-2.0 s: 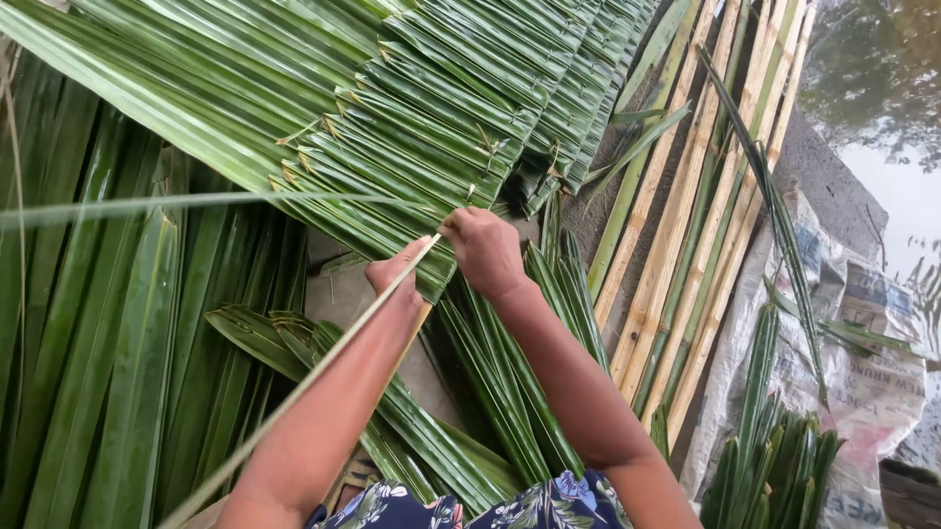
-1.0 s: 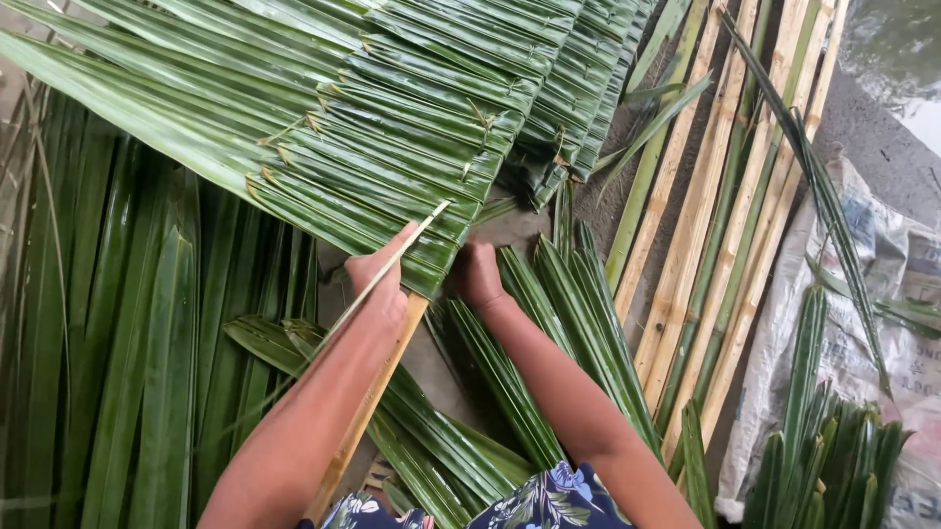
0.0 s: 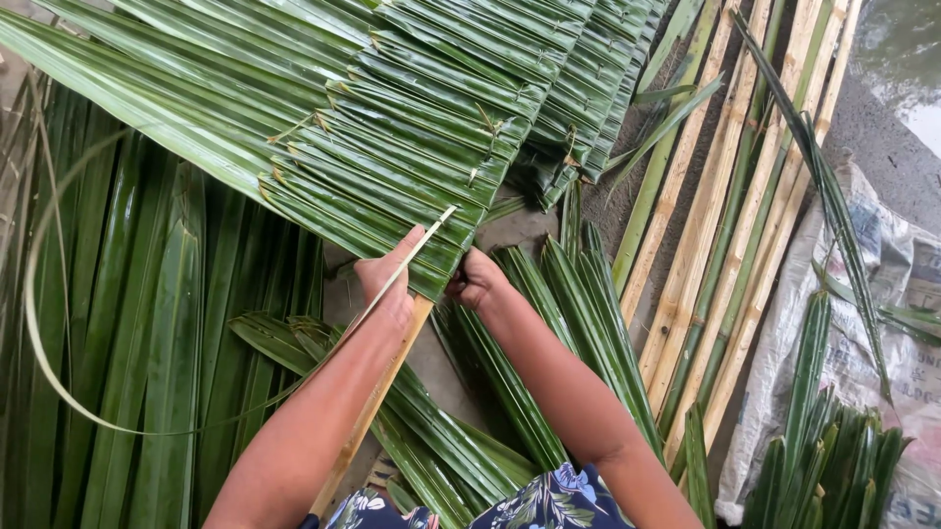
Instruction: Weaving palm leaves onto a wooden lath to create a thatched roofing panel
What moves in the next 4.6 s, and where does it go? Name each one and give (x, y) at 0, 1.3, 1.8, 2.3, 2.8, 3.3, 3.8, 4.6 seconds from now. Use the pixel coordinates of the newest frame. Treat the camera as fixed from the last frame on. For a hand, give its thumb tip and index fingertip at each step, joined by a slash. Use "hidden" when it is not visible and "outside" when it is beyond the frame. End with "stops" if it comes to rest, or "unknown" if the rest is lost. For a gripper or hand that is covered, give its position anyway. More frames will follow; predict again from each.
thin pale binding strip: (47, 370) (37, 363) (54, 381) (422, 282) (303, 358) (337, 346) (361, 346) (359, 369)
palm thatch panel on wooden lath: (412, 121) (409, 111) (440, 87) (452, 93) (390, 106) (404, 105) (420, 99) (476, 74)
left hand: (436, 214)/(408, 238) (431, 235)/(415, 249) (428, 234)/(419, 259) (430, 227)/(423, 235) (385, 220)/(381, 241) (409, 231)/(385, 250) (406, 234)/(397, 255) (448, 244)/(481, 279)
right hand: (447, 251)/(449, 255) (427, 264)/(427, 259) (399, 364)/(387, 360) outside (307, 182)/(297, 168) (363, 209)/(363, 206) (377, 210)/(370, 184) (514, 200)/(514, 193)

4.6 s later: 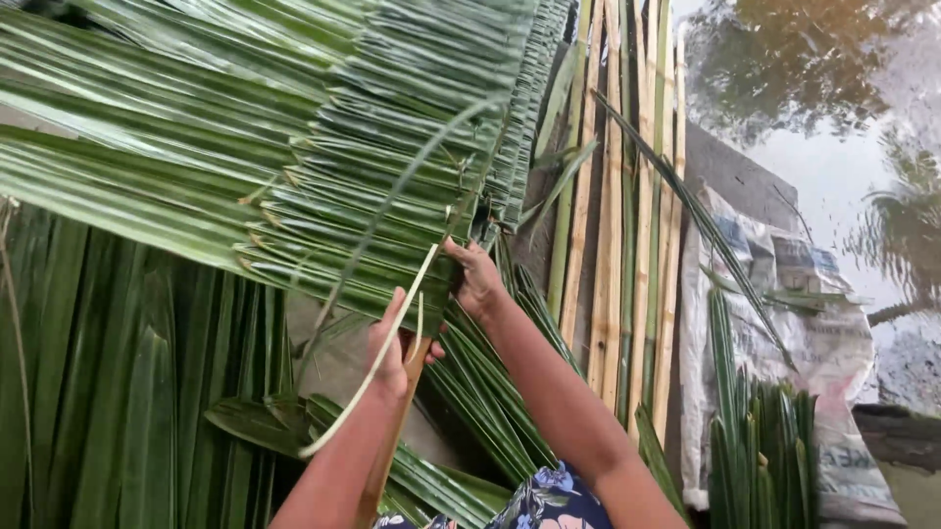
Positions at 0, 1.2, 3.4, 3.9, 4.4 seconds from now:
thin pale binding strip: (335, 423) (342, 345) (390, 347) (290, 430) (398, 350)
palm thatch panel on wooden lath: (390, 147) (377, 168) (390, 161) stops
left hand: (396, 290)/(431, 315) (396, 282)/(414, 303) (353, 345)/(385, 345) (367, 310)/(395, 325) (393, 280)/(407, 305)
right hand: (446, 244)/(445, 238) (380, 420)/(379, 407) (360, 328)/(391, 348) (342, 361)/(374, 377) (371, 345)/(389, 330)

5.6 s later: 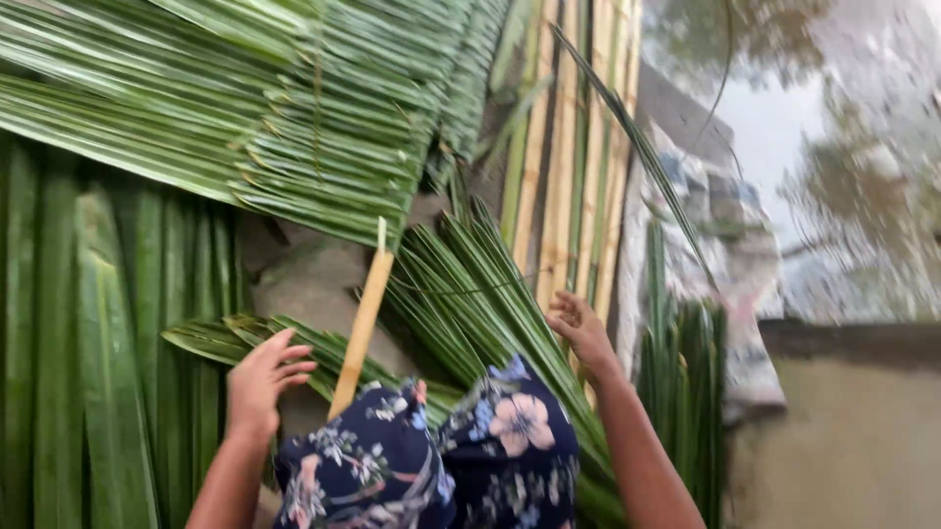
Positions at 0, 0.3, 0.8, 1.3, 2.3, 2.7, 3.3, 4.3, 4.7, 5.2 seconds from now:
small bunch of green palm leaves: hidden hidden hidden hidden (517, 395) (453, 381) (421, 371) (436, 362) (444, 361) (454, 353)
left hand: (283, 340)/(289, 332) (255, 408)/(260, 392) (342, 366)/(347, 356) (383, 371)/(398, 338) (428, 382)/(427, 359) (403, 349)/(392, 347) (409, 354)/(400, 356) (417, 356)/(407, 363) (412, 352)/(397, 362) (421, 342)/(403, 356)
right hand: (540, 322)/(553, 294) (541, 432)/(540, 422) (530, 339)/(527, 323) (509, 333)/(524, 319) (543, 425)/(528, 398) (489, 414)/(481, 397) (468, 329)/(481, 307) (479, 326)/(495, 306) (509, 323)/(510, 306) (507, 367)/(512, 364)

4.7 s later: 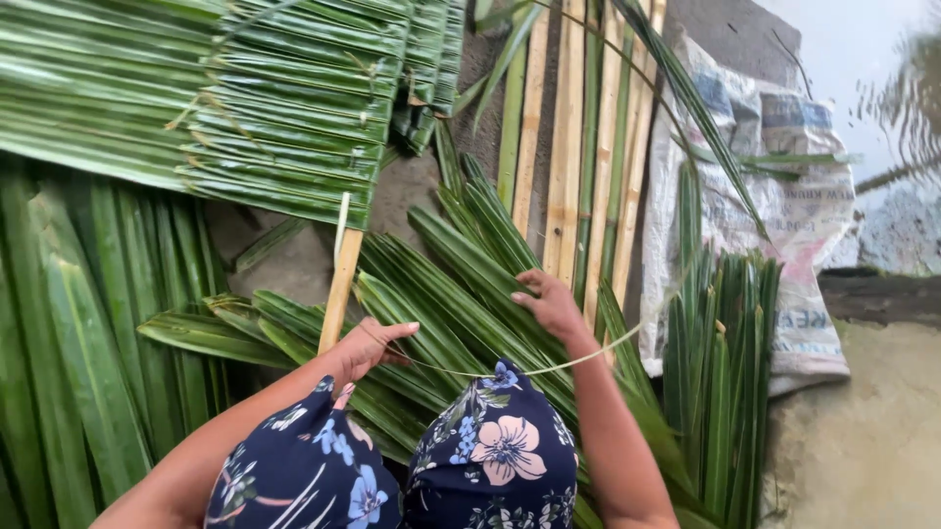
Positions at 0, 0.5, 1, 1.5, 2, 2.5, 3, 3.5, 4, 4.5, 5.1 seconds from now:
small bunch of green palm leaves: (448, 335) (456, 328) (445, 324) (440, 324) (439, 321) (442, 325) (440, 321) (416, 298) (466, 316) (458, 298) (454, 297)
left hand: (414, 327)/(402, 335) (420, 318)/(404, 331) (410, 316)/(385, 329) (421, 315)/(384, 326) (408, 314)/(378, 331) (418, 317)/(382, 280) (408, 309)/(380, 317) (401, 308)/(383, 321) (440, 292)/(429, 281) (432, 271)/(425, 267) (431, 268)/(423, 262)
right hand: (515, 297)/(517, 279) (512, 343)/(517, 340) (483, 359)/(487, 349) (477, 360)/(487, 353) (476, 359)/(485, 351) (471, 367)/(482, 355) (466, 349)/(475, 340) unknown

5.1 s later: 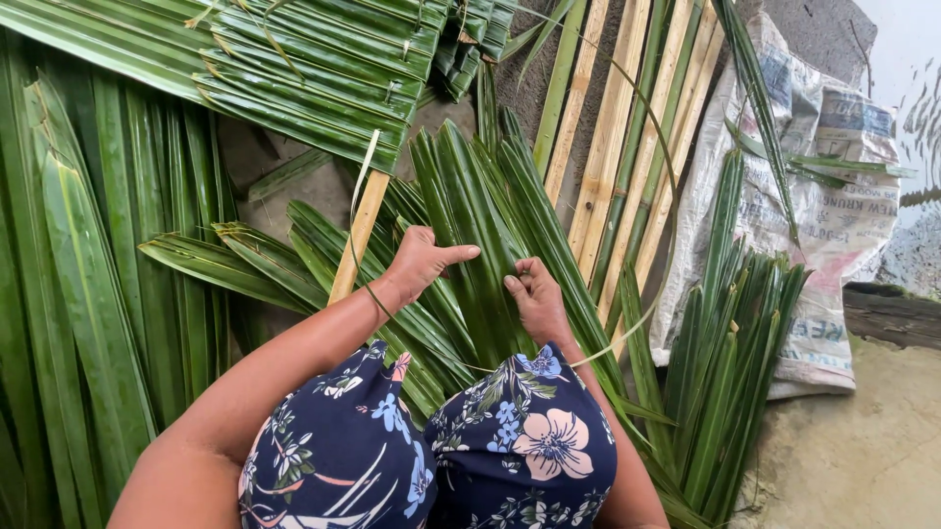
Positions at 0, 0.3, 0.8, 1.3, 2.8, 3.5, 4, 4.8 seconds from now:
small bunch of green palm leaves: (488, 287) (486, 278) (502, 284) (371, 215) (379, 216) stops
left hand: (471, 254)/(462, 245) (481, 249)/(463, 244) (474, 263)/(452, 278) (316, 191)/(297, 206) (366, 201)/(345, 198) (365, 202)/(343, 204) (365, 202)/(343, 207) (365, 200)/(347, 211)
right hand: (509, 278)/(514, 271) (505, 277)/(513, 269) (520, 303)/(530, 295) (384, 222)/(391, 210) (399, 222)/(402, 213) (398, 225)/(403, 216) (401, 223)/(407, 214) (405, 209)/(411, 209)

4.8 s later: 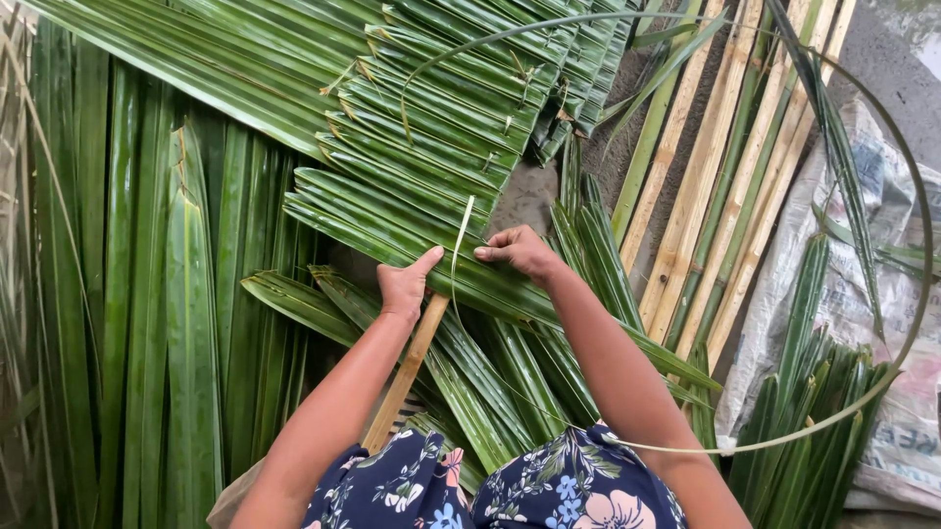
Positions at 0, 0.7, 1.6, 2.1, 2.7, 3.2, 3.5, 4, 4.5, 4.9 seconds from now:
small bunch of green palm leaves: (456, 264) (461, 258) (423, 246) (374, 215) (356, 205) (351, 218) stops
left hand: (441, 245)/(422, 253) (443, 240)/(421, 237) (439, 243)/(419, 253) (276, 174)/(247, 161) (424, 224)/(423, 237) (427, 217)/(409, 234) (431, 223)/(410, 243) stops
right hand: (477, 256)/(482, 256) (476, 279)/(493, 260) (442, 240)/(449, 244) (446, 238)/(451, 240) (444, 234)/(450, 234) (459, 220)/(492, 209) (471, 219)/(473, 209) (459, 219)/(487, 215) (480, 220)/(481, 220) (480, 222)/(483, 221)

